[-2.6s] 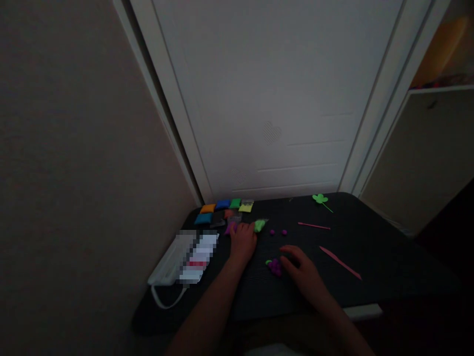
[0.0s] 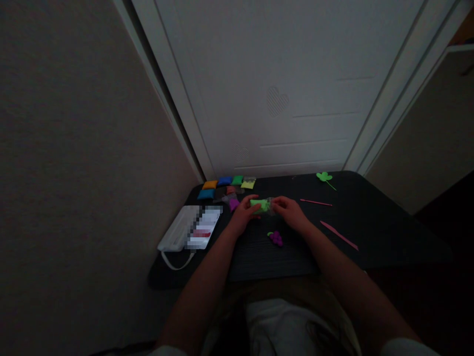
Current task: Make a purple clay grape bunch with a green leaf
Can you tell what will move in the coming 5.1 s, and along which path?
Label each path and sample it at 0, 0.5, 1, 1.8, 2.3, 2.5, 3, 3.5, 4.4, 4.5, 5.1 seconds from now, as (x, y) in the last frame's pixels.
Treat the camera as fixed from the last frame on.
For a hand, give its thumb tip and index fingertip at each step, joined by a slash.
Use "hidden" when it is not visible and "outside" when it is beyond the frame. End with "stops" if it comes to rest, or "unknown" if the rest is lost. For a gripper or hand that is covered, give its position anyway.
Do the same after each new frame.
small light green clay piece: hidden hidden hidden hidden hidden hidden hidden (269, 207) (288, 189) (292, 188) (281, 198)
left hand: (259, 205)/(258, 198) (261, 209)/(261, 204) (259, 207)/(259, 204) (260, 208)/(260, 207) (261, 211)/(262, 209) (260, 210)/(260, 206) (260, 211)/(259, 206) (258, 207)/(257, 204) (259, 207)/(259, 205) (257, 205)/(258, 204) (254, 203)/(255, 202)
right hand: (273, 205)/(270, 204) (272, 205)/(271, 205) (272, 209)/(268, 203) (269, 212)/(265, 206) (268, 216)/(264, 209) (267, 216)/(263, 209) (266, 216)/(262, 212) (270, 211)/(268, 212) (285, 193)/(279, 193) (289, 191)/(284, 188) (280, 200)/(276, 194)

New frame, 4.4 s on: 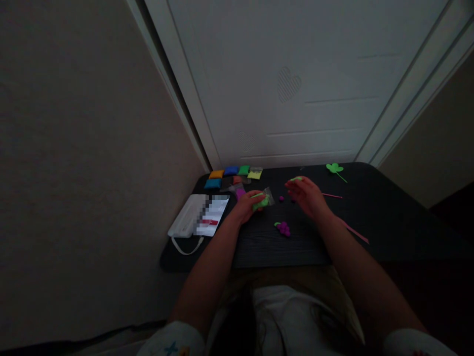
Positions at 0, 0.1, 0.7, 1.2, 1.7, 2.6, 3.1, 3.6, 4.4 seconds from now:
small light green clay piece: (296, 179) (301, 178) (289, 188) hidden hidden hidden hidden (289, 191) (284, 187)
right hand: (293, 183)/(286, 182) (298, 181)/(292, 178) (287, 190)/(283, 184) (287, 192)/(283, 188) (278, 200)/(274, 197) (277, 201)/(273, 200) (274, 205)/(270, 203) (288, 189)/(286, 192) (286, 198)/(284, 188)

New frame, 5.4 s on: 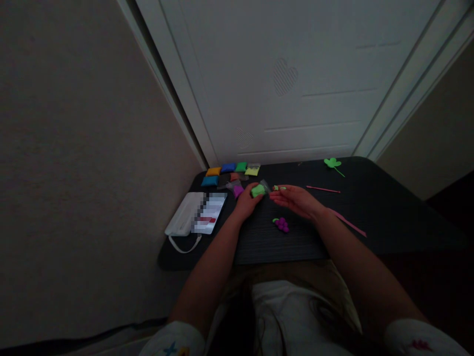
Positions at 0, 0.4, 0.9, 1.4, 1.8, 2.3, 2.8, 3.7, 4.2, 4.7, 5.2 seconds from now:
small light green clay piece: (279, 187) (284, 188) (290, 185) (286, 192) (285, 189) (284, 185) (286, 185) (285, 186) (288, 183) hidden hidden
left hand: (262, 196)/(259, 184) (262, 196)/(259, 184) (261, 195)/(257, 185) (261, 189)/(253, 185) (256, 189)/(252, 184) stops
right hand: (280, 190)/(275, 189) (278, 192)/(279, 193) (285, 188)/(283, 185) (286, 188)/(282, 182) (285, 185)/(285, 179) (285, 183)/(283, 181) (285, 183)/(282, 181) (285, 185)/(282, 181) (290, 179)/(285, 183) (285, 184)/(282, 183) (283, 186)/(284, 186)

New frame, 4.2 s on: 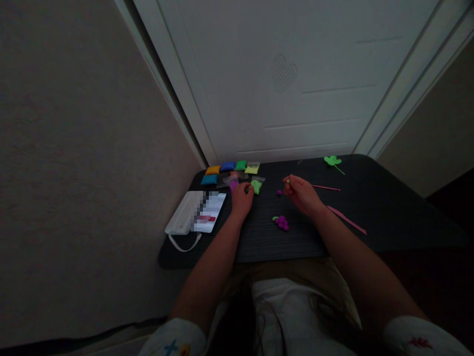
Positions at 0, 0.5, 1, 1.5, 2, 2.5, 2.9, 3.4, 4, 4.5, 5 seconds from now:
right hand: (290, 177)/(285, 181) (285, 182)/(282, 181) (283, 184)/(283, 184) (284, 183)/(285, 187) (281, 188)/(281, 185) (286, 180)/(279, 183) (280, 189)/(281, 185) (283, 184)/(280, 181) (287, 180)/(284, 180) (283, 184)/(284, 177) (281, 187)/(282, 182)

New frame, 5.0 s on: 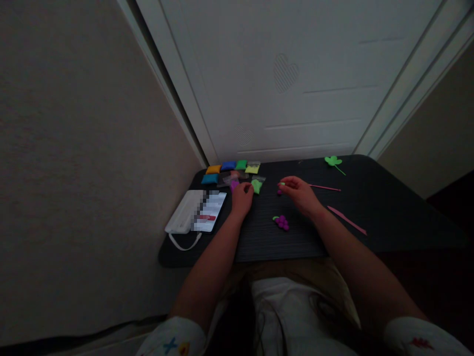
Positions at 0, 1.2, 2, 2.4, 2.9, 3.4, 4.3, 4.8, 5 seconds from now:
small light green clay piece: (282, 184) (286, 179) (284, 182) (285, 181) (264, 194) (257, 200) (255, 204) stops
left hand: (252, 187)/(253, 186) (252, 187)/(253, 186) (252, 187)/(253, 186) (253, 187)/(254, 186) (255, 178)/(269, 179) (242, 177)/(263, 170) stops
right hand: (282, 186)/(282, 182) (289, 177)/(282, 182) (287, 179)/(281, 180) (287, 181)/(281, 178) (265, 199)/(262, 189) (259, 218)/(255, 196) (258, 230)/(253, 205) stops

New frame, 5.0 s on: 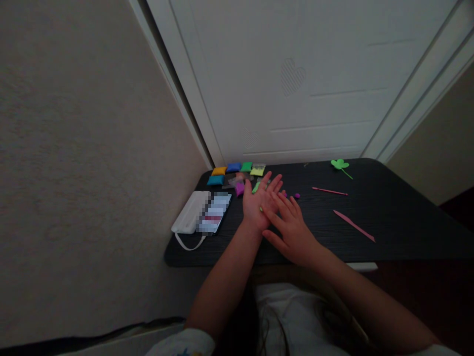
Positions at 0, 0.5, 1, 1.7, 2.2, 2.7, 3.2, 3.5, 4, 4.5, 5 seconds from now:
small light green clay piece: (261, 209) (262, 200) (272, 187) (274, 194) (273, 193) (293, 199) (313, 224) stops
left hand: (248, 179)/(272, 172) (249, 172)/(273, 167) (256, 173)/(275, 174) (273, 197)/(275, 195) (272, 195)/(275, 193) (268, 191)/(274, 191) stops
right hand: (264, 235)/(261, 209) (270, 214)/(262, 198) (274, 192)/(270, 188) (277, 198)/(274, 194) (278, 199)/(274, 190) (295, 203)/(293, 200) (316, 234)/(314, 220) (318, 239)/(312, 221) (317, 239)/(311, 222) (318, 240)/(313, 223) (318, 244)/(313, 224)

